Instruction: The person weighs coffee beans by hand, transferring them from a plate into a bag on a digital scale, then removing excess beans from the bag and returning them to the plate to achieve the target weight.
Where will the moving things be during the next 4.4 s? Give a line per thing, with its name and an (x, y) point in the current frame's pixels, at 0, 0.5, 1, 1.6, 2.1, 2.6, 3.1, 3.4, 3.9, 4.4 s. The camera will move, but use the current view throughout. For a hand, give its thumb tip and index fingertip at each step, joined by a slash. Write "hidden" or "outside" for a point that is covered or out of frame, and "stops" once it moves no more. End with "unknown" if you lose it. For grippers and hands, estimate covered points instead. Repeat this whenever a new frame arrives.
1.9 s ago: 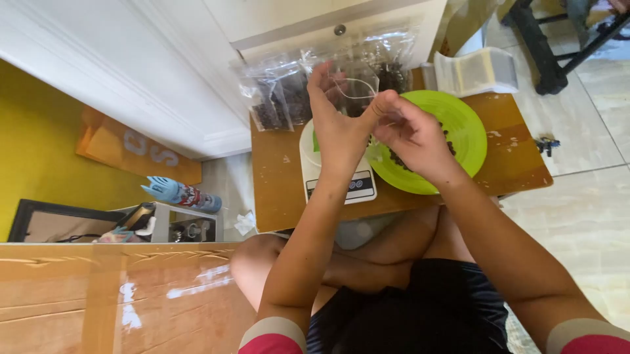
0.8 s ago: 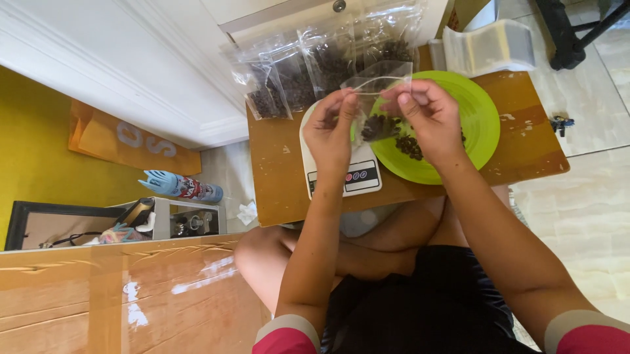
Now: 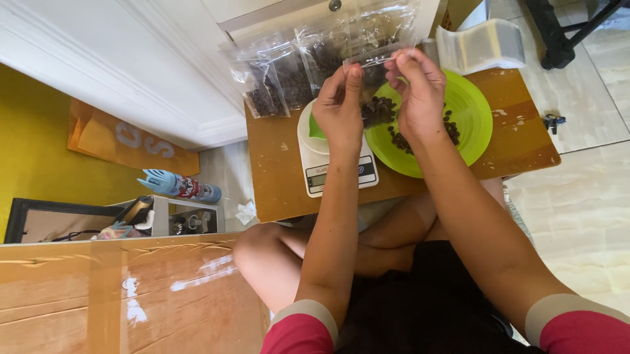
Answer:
clear zip bag of coffee beans: (377, 90) (379, 91) (387, 94) (342, 87) (219, 96) (248, 95) (252, 101) stops
left hand: (357, 74)/(354, 66) (366, 77)/(365, 67) (376, 82)/(376, 73) (375, 116)/(317, 65) (251, 104)/(199, 96) (274, 111)/(228, 103) (271, 109)/(235, 107) (269, 106)/(231, 116) (264, 121)/(231, 105) (265, 113)/(227, 104)
right hand: (402, 60)/(396, 57) (387, 66)/(386, 60) (389, 77)/(393, 70) (373, 77)/(360, 51) (488, 59)/(485, 50) (491, 89)/(479, 81) (484, 89)/(474, 80) (485, 90)/(474, 82) (481, 91)/(472, 79) (416, 106)/(417, 92)

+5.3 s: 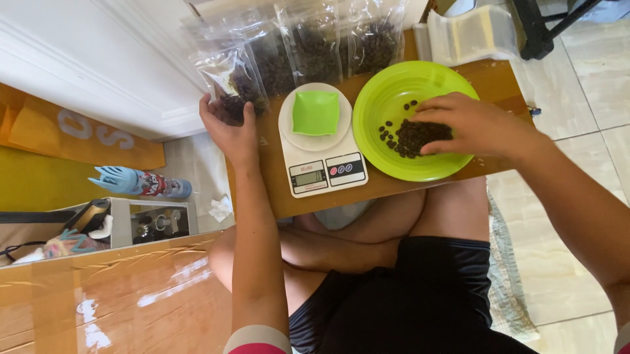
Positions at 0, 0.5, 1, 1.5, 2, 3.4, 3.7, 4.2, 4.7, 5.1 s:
pinch of coffee beans: hidden (412, 135) (418, 106) (345, 87) (315, 91) (324, 116) stops
pinch of coffee beans: hidden hidden hidden hidden hidden hidden hidden (430, 137) (437, 123) (363, 88)
left hand: (249, 107)/(211, 94) (249, 106)/(210, 96) (249, 107)/(209, 97) (250, 107)/(210, 98) (250, 107)/(211, 98) (229, 108)/(208, 96) (354, 111)/(353, 102) (430, 144)/(441, 131) (436, 125)/(442, 117) (370, 93)/(368, 80)
right hand: (425, 155)/(415, 121) (418, 140)/(409, 131) (422, 100)/(413, 96) (350, 88)/(336, 79) (315, 90)/(304, 80) (444, 103)/(442, 89) (500, 76)/(486, 60) (505, 83)/(492, 67) (491, 81)/(478, 65) (481, 62)/(468, 51)

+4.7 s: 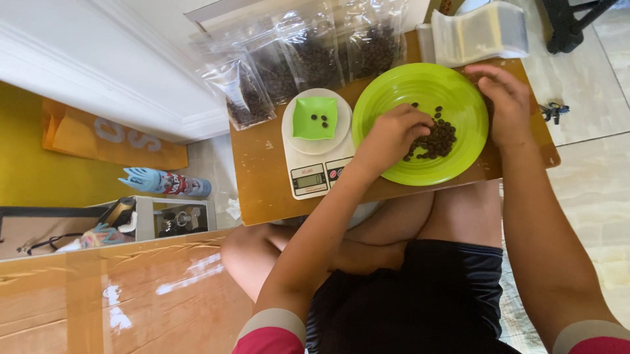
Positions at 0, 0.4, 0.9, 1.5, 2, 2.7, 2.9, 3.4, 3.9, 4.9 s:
small green square dish: (315, 118) (315, 118) (315, 118) (315, 118) (315, 118) (315, 118) (315, 118) (315, 118) (307, 122) (387, 98)
pinch of coffee beans: (425, 130) (346, 97) (294, 103) (298, 121) hidden hidden hidden hidden hidden hidden
left hand: (424, 132)/(430, 125) (353, 102)/(351, 90) (299, 109)/(297, 100) (297, 118)/(297, 109) (302, 114)/(290, 90) (337, 197)/(339, 173) (337, 191)/(338, 172) (337, 191)/(337, 172) (303, 159)/(292, 79) (371, 103)/(421, 87)
right hand: (483, 86)/(470, 70) (474, 67)/(460, 56) (485, 58)/(465, 48) (490, 57)/(466, 42) (489, 59)/(466, 44) (495, 55)/(472, 40) (496, 56)/(471, 39) (494, 54)/(470, 36) (498, 54)/(473, 38) (500, 57)/(474, 40)

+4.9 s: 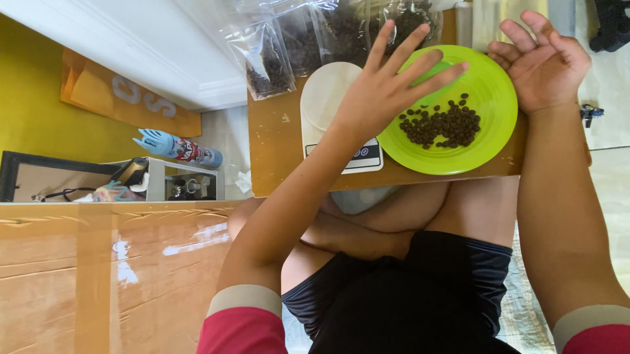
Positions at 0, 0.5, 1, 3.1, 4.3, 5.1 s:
small green square dish: (425, 72) (330, 71) (327, 87) stops
left hand: (406, 77)/(466, 62) (331, 109)/(313, 38) (334, 123)/(309, 62) (358, 185)/(358, 143) (353, 185)/(355, 142) (274, 108)/(274, 91)
right hand: (557, 38)/(530, 17) (552, 36)/(526, 17) (549, 36)/(525, 17) (555, 28)/(532, 12) (554, 26)/(530, 8) (504, 73)/(505, 41)

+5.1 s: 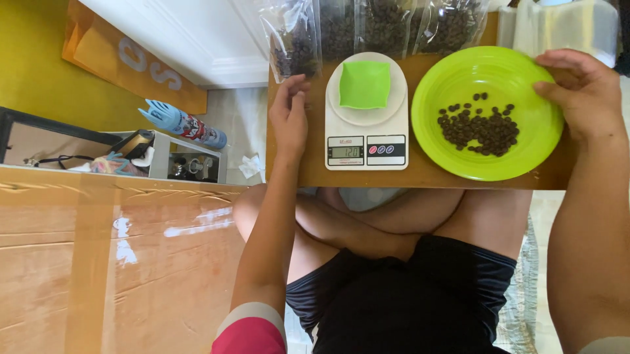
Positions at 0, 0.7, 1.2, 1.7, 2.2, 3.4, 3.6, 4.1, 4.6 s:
right hand: (541, 89)/(548, 57) (414, 153)/(415, 140) (392, 157)/(395, 149) (395, 159)/(392, 150) (411, 132)/(409, 101) (454, 96)/(462, 45) (490, 116)/(495, 90) (462, 139)/(475, 105) (492, 120)/(500, 91)

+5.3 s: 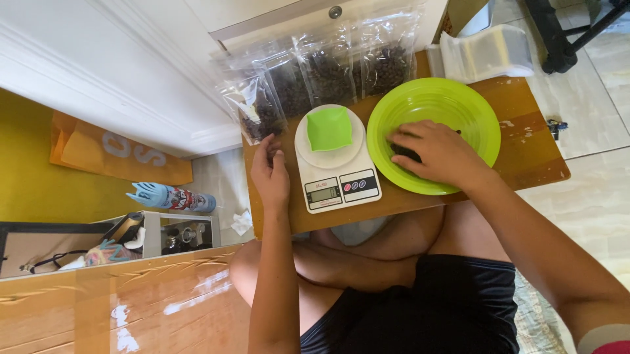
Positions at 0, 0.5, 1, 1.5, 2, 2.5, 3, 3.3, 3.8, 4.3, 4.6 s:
handful of coffee beans: (406, 151) (416, 154) (430, 132) (425, 123) (340, 111) (335, 113) (333, 114) (333, 115) (331, 115) (329, 120) (326, 135)
right hand: (392, 156)/(391, 138) (414, 161)/(410, 148) (418, 138)/(414, 129) (432, 106)/(417, 105) (342, 117)/(332, 104) (335, 121)/(323, 112) (332, 123)/(319, 114) (333, 122)/(318, 112) (332, 124)/(316, 111) (328, 122)/(311, 109) (326, 121)/(309, 111)

